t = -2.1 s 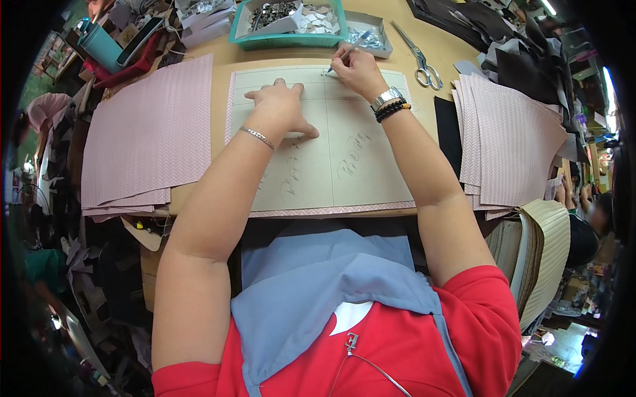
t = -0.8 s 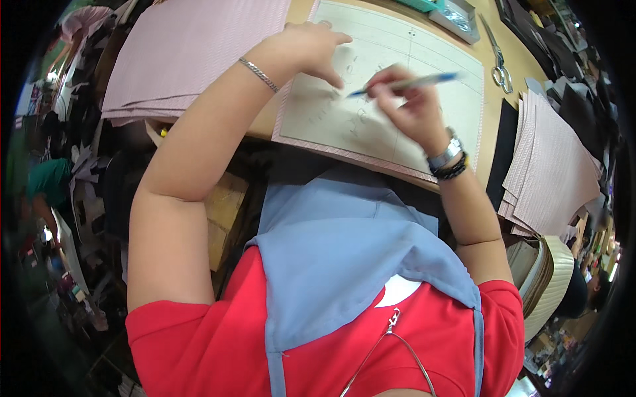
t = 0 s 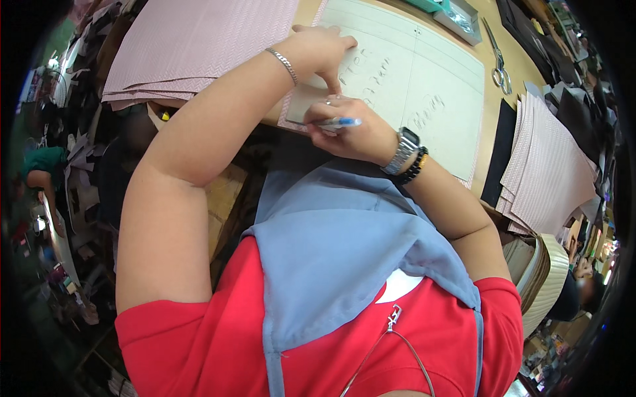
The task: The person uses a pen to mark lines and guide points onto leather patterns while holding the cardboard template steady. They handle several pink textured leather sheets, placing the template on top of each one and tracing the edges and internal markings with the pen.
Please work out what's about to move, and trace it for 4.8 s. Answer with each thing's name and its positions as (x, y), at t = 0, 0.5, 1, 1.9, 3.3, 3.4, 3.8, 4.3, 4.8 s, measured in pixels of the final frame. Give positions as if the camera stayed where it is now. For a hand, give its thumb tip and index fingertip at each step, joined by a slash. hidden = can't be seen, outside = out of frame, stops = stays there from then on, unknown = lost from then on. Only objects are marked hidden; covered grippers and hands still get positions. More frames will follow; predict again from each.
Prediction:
blue ballpoint pen: (330, 123) (489, 182) (482, 180) (466, 164) (442, 41) (441, 41) (441, 41) (437, 40) (470, 122)
cardboard pattern template: (393, 94) (393, 91) (393, 88) (395, 84) (74, 114) (76, 113) (80, 114) (79, 113) (87, 94)
pink textured leather sheet: (391, 97) (391, 97) (391, 97) (391, 97) (373, 89) (373, 90) (373, 89) (376, 89) (383, 87)
left hand: (326, 94)/(350, 41) (314, 89)/(344, 37) (315, 88)/(343, 35) (321, 57)/(302, 22) (146, 57)/(148, 53) stops
right hand: (315, 130)/(312, 124) (472, 178)/(471, 177) (467, 177)/(467, 175) (454, 155)/(465, 146) (422, 33)/(423, 36) (421, 33)/(422, 36) (421, 33)/(422, 35) (419, 33)/(419, 34) (459, 111)/(478, 105)

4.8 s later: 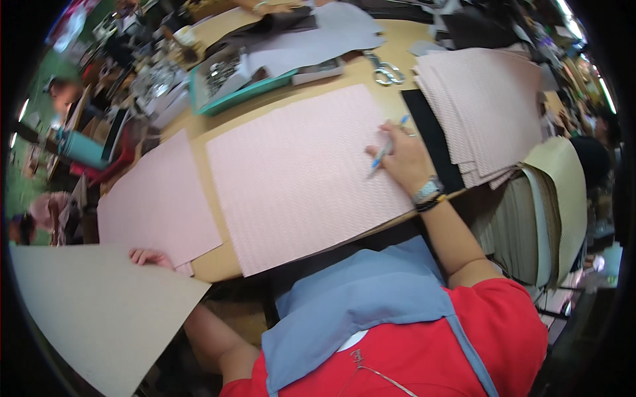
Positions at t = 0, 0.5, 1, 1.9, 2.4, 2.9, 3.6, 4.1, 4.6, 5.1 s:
blue ballpoint pen: (388, 147) (497, 75) (453, 170) (542, 145) (454, 142) (387, 128) (384, 119) (382, 120) (383, 118) (380, 113)
cardboard pattern template: (107, 308) (105, 258) (315, 173) (427, 72) (339, 163) (316, 182) (308, 171) stops
pink textured leather sheet: (306, 177) (421, 112) (485, 99) stops
pink textured leather sheet: (159, 203) (159, 203) (159, 203) (295, 195) (304, 183) (307, 173) stops
left hand: (128, 261)/(129, 257) (131, 249)/(132, 245) (204, 183)/(219, 174) (251, 216)/(228, 181) (244, 183)/(219, 163) (244, 186)/(216, 159) (241, 176)/(211, 155) (238, 176)/(209, 155) (242, 176)/(211, 156) (238, 170)/(206, 151)
right hand: (372, 148)/(384, 126) (492, 68)/(492, 56) (419, 163)/(410, 145) (525, 115)/(512, 103) (426, 134)/(419, 132) (368, 138)/(371, 112) (365, 126)/(369, 105) (364, 126)/(367, 107) (367, 124)/(369, 106) (361, 119)/(363, 96)

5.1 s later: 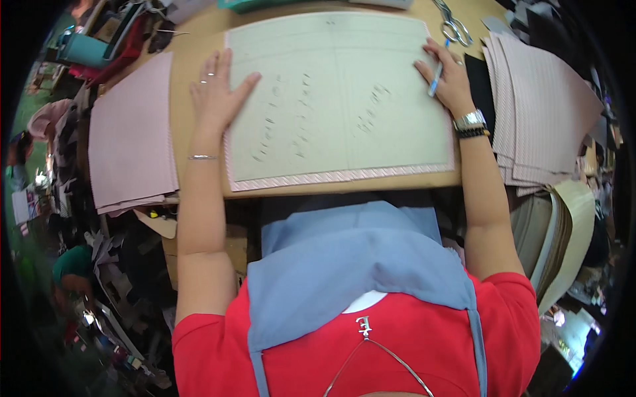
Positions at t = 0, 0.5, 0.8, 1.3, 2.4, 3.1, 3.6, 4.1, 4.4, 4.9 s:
blue ballpoint pen: (439, 67) (439, 70) (438, 67) (435, 71) (437, 72) (262, 11) (253, 12) outside (455, 37) (451, 25)
left hand: (258, 77)/(226, 51) (258, 78)/(228, 52) (257, 76)/(227, 51) (257, 81)/(227, 55) (296, 82)/(272, 49) (315, 86)/(282, 50) unknown
right hand: (417, 64)/(426, 42) (417, 65)/(426, 48) (416, 63)/(426, 47) (415, 69)/(427, 54) (419, 71)/(431, 46) (246, 23)/(249, 23) (237, 27)/(244, 26) (270, 12)/(274, 13) (436, 29)/(434, 28) (433, 21)/(433, 24)

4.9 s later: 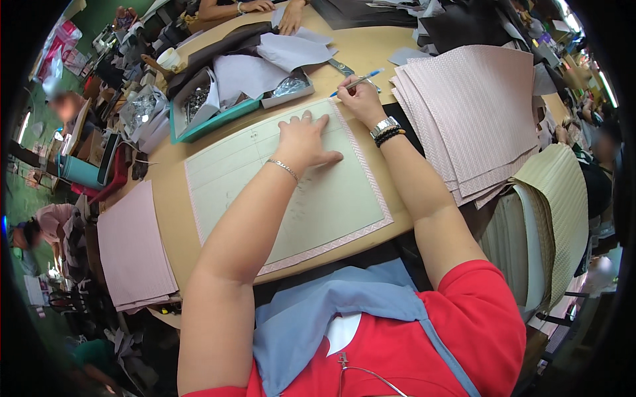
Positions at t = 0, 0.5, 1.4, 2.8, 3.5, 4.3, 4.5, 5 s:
blue ballpoint pen: (355, 82) (352, 84) (266, 106) (267, 104) (274, 169) (240, 267) (258, 259) (397, 209)
cardboard pattern template: (281, 186) (282, 186) (278, 189) (279, 189) (274, 196) (283, 193) (286, 193) (280, 194)
left hand: (339, 158)/(324, 117) (337, 161)/(321, 120) (258, 206)/(230, 165) (261, 204)/(232, 167) (264, 201)/(235, 163) unknown
right hand: (337, 89)/(341, 90) (336, 93)/(338, 94) (253, 121)/(259, 121) (256, 120)/(264, 118) (260, 189)/(258, 190) (233, 279)/(228, 274) (248, 270)/(246, 268) (378, 221)/(377, 219)

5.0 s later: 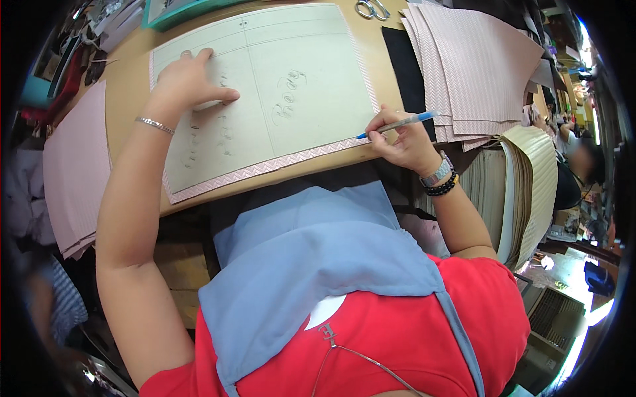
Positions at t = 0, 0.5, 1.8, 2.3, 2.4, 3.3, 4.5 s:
blue ballpoint pen: (396, 124) (394, 123) (358, 80) (533, 80) (498, 87) (482, 107) (368, 86)
cardboard pattern template: (259, 94) (261, 95) (207, 65) (205, 67) (207, 68) outside (271, 114)
pink textured leather sheet: (260, 99) (260, 99) (314, 114) (500, 60) (472, 58) stops
pink textured leather sheet: (75, 169) (75, 169) (75, 169) (75, 169) (75, 169) (75, 176) (260, 98)
left hand: (230, 97)/(207, 52) (229, 96)/(206, 50) (106, 133)/(116, 110) (106, 131)/(118, 108) (105, 133)/(118, 110) (112, 149)/(90, 152) (182, 124)/(158, 100)
right hand: (373, 133)/(373, 131) (370, 134)/(371, 131) (342, 77)/(349, 71) (525, 72)/(532, 69) (488, 82)/(499, 76) (459, 68)/(442, 50) (346, 89)/(355, 62)

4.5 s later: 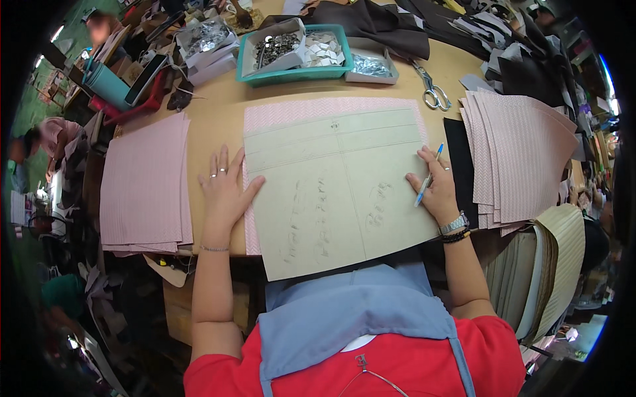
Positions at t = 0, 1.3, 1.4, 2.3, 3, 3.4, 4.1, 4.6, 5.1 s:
blue ballpoint pen: (428, 176) (426, 136) (425, 137) (427, 136) (425, 136) (423, 133) (416, 134) (426, 104) (264, 91)
cardboard pattern template: (345, 191) (334, 172) (333, 170) (336, 180) (339, 176) (341, 176) (337, 170) stops
right hand: (410, 177)/(420, 152) (406, 143)/(412, 125) (405, 142)/(412, 124) (409, 140)/(413, 119) (406, 131)/(411, 111) (407, 135)/(415, 118) (399, 130)/(405, 106) (416, 92)/(404, 86) (250, 102)/(255, 100)

